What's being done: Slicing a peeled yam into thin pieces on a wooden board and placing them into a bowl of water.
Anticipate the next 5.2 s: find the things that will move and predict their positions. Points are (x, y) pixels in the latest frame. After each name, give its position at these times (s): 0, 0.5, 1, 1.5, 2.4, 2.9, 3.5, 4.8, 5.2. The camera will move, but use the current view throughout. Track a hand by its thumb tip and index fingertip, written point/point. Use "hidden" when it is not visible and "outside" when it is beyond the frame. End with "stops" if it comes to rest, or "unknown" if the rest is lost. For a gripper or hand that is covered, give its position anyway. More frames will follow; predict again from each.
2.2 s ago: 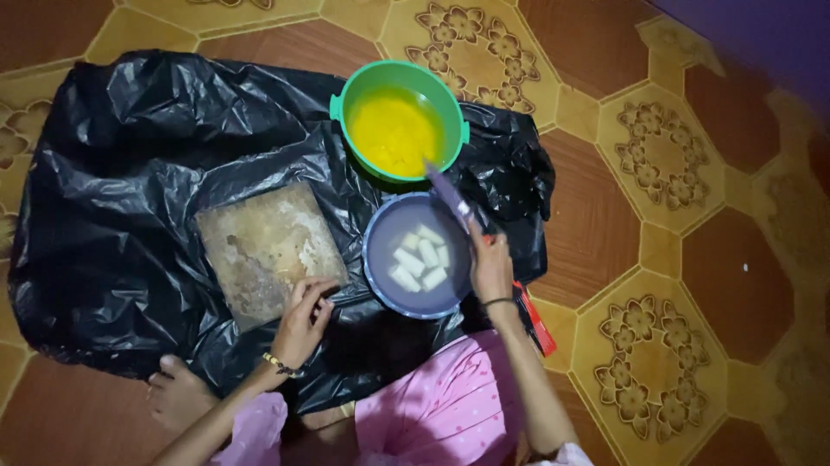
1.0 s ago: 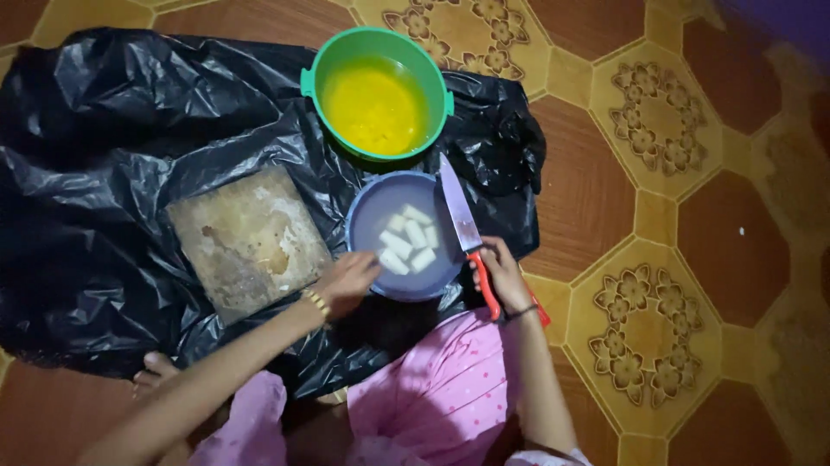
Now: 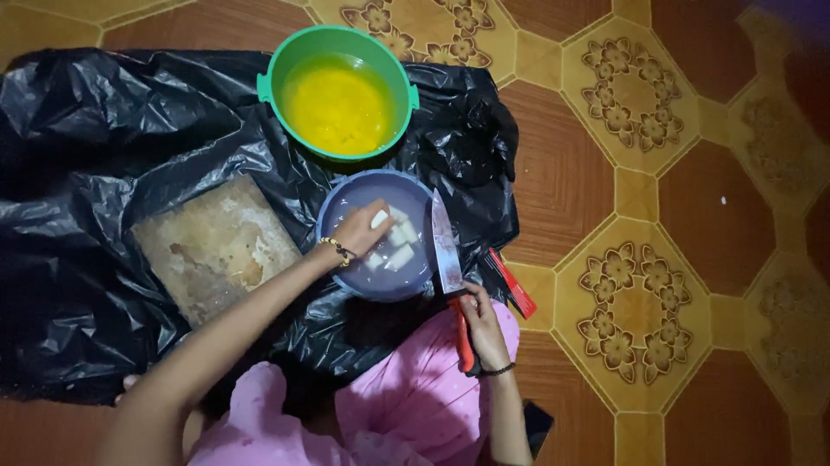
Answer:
red-handled kitchen knife: (451, 280) (450, 280) (447, 280) (452, 279) (464, 274) (457, 268) (435, 277) (256, 281) (227, 286)
peeled white yam piece: (379, 219) (405, 210) (396, 218) (407, 236) (379, 233) (368, 231) (337, 221) (203, 285) (203, 289)
left hand: (392, 220)/(387, 219) (423, 218)/(417, 192) (415, 222)/(402, 201) (422, 239)/(415, 220) (388, 265)/(398, 260) (371, 237)/(377, 220) (330, 204)/(338, 195) (220, 288)/(200, 269) (199, 292)/(192, 288)
right hand: (463, 301)/(462, 285) (462, 300)/(459, 285) (458, 306)/(458, 287) (458, 306)/(460, 287) (468, 303)/(471, 284) (461, 298)/(465, 277) (439, 303)/(439, 284) (275, 309)/(283, 314) (244, 319)/(259, 326)

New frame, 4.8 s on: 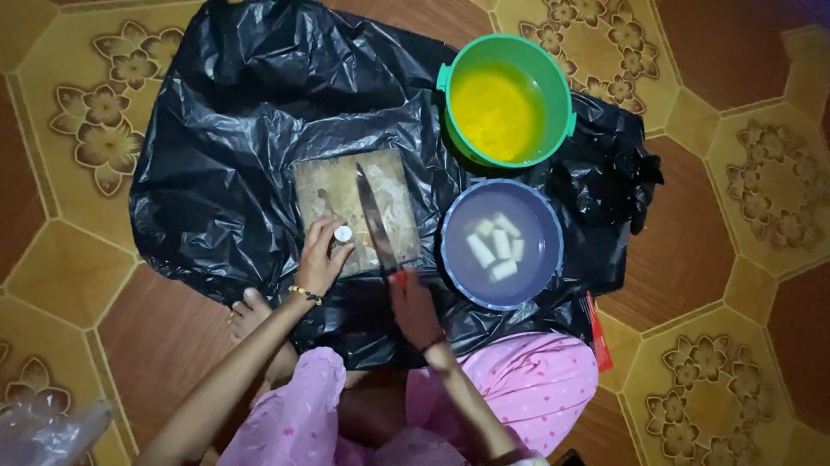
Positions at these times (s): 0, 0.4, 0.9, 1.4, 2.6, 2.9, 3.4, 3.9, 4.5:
red-handled kitchen knife: (384, 246) (356, 241) (357, 240) (344, 242) (348, 235) (345, 233) (349, 230) (369, 245) (380, 246)
left hand: (354, 242)/(345, 220) (334, 239)/(330, 233) (328, 238)/(326, 233) (338, 237)/(329, 239) (339, 238)/(331, 232) (343, 237)/(334, 231) (346, 238)/(336, 222) (341, 221)/(341, 222) (323, 208)/(343, 228)
right hand: (394, 277)/(395, 283) (362, 275)/(369, 285) (365, 269)/(371, 274) (351, 273)/(361, 272) (354, 268)/(367, 267) (354, 266)/(362, 264) (358, 260)/(361, 258) (379, 283)/(388, 281) (382, 288)/(399, 275)

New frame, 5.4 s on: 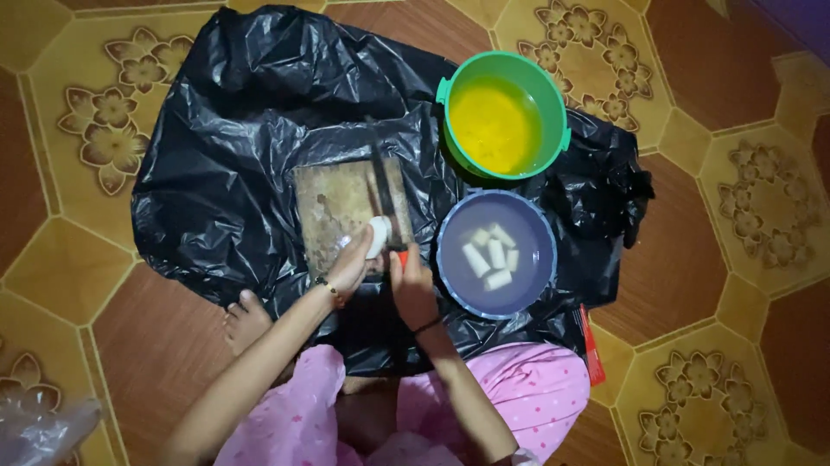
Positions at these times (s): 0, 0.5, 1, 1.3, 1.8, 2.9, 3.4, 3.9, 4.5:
red-handled kitchen knife: (390, 217) (381, 231) (401, 250) (375, 224) (379, 233) (378, 225) (382, 210) (365, 220) (368, 214)
peeled white yam piece: (377, 234) (360, 229) (367, 235) (373, 234) (375, 229) (371, 220) (366, 221) (366, 217) (368, 212)
left hand: (369, 223)/(382, 234) (346, 208)/(354, 217) (347, 206)/(362, 221) (357, 200)/(371, 211) (364, 204)/(370, 219) (353, 206)/(364, 217) stops
right hand: (393, 258)/(399, 251) (390, 273)/(394, 279) (399, 291)/(415, 278) (384, 274)/(396, 273) (386, 269)/(398, 275) (382, 255)/(395, 243) (385, 249)/(385, 229) (373, 250)/(386, 238) (375, 247)/(386, 234)

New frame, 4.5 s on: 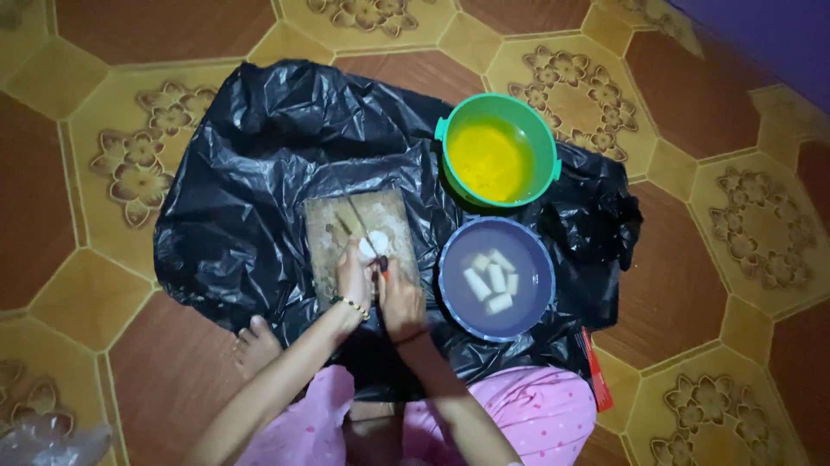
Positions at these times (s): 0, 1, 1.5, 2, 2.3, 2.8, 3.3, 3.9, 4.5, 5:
red-handled kitchen knife: (372, 246) (415, 235) (408, 227) (400, 251) (402, 251) (383, 245) (379, 253) (393, 271) (422, 301) (481, 289)
peeled white yam piece: (372, 245) (362, 256) (342, 262) (346, 274) (366, 294) (366, 289) (363, 279) (338, 260) (346, 281) (357, 285)
left hand: (356, 241)/(368, 245) (355, 257)/(370, 254) (348, 272)/(341, 265) (349, 279)/(347, 256) (359, 289)/(370, 280) (363, 277)/(375, 269) (358, 265)/(366, 261) (334, 251)/(336, 244) (356, 289)/(345, 266) (359, 296)/(358, 276)
right hand: (379, 277)/(390, 265) (399, 262)/(406, 258) (394, 247)/(410, 242) (390, 280)/(398, 283) (376, 283)/(394, 271) (375, 281)/(388, 267) (370, 295)/(385, 283) (374, 307)/(387, 306) (412, 340)/(431, 325) (454, 311)/(473, 310)

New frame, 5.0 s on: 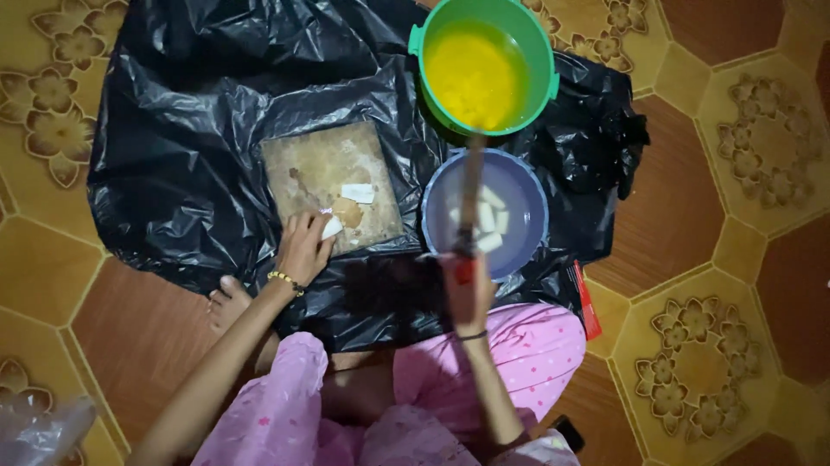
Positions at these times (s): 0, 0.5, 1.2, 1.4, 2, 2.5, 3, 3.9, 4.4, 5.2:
red-handled kitchen knife: (467, 227) (500, 224) (347, 242) (347, 240) (331, 217) (336, 223) stops
left hand: (334, 239)/(331, 218) (331, 237)/(334, 223) (326, 235)/(336, 220) (327, 237)/(336, 222) (329, 236)/(333, 228) (329, 240)/(332, 235) (331, 244)/(334, 234) (329, 243)/(333, 232) stops
right hand: (438, 252)/(459, 249) (483, 253)/(495, 250) (359, 274)/(368, 271) (356, 265)/(364, 263) (346, 251)/(352, 234) (345, 248)/(353, 237) (351, 247)/(358, 234) (353, 244)/(356, 234) (351, 247)/(354, 237) (351, 248)/(355, 229)

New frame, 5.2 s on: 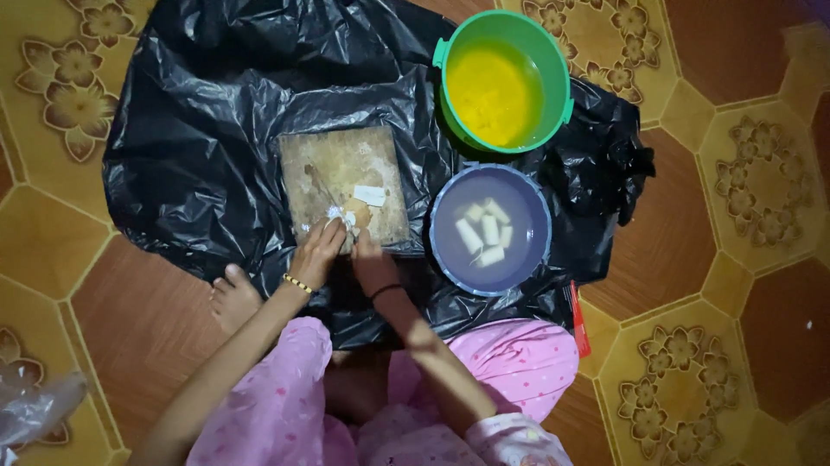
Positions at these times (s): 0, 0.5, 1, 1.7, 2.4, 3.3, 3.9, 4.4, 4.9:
red-handled kitchen knife: (349, 224) (345, 222) (348, 214) (349, 233) (347, 224) (358, 224) (354, 236) stops
right hand: (356, 249)/(362, 231) (351, 247)/(359, 231) (360, 245)/(370, 230) (358, 261)/(368, 243) (352, 245)/(358, 230) (367, 257)/(376, 258) (369, 272)/(377, 263) (367, 276)/(374, 263) (364, 269)/(371, 263)

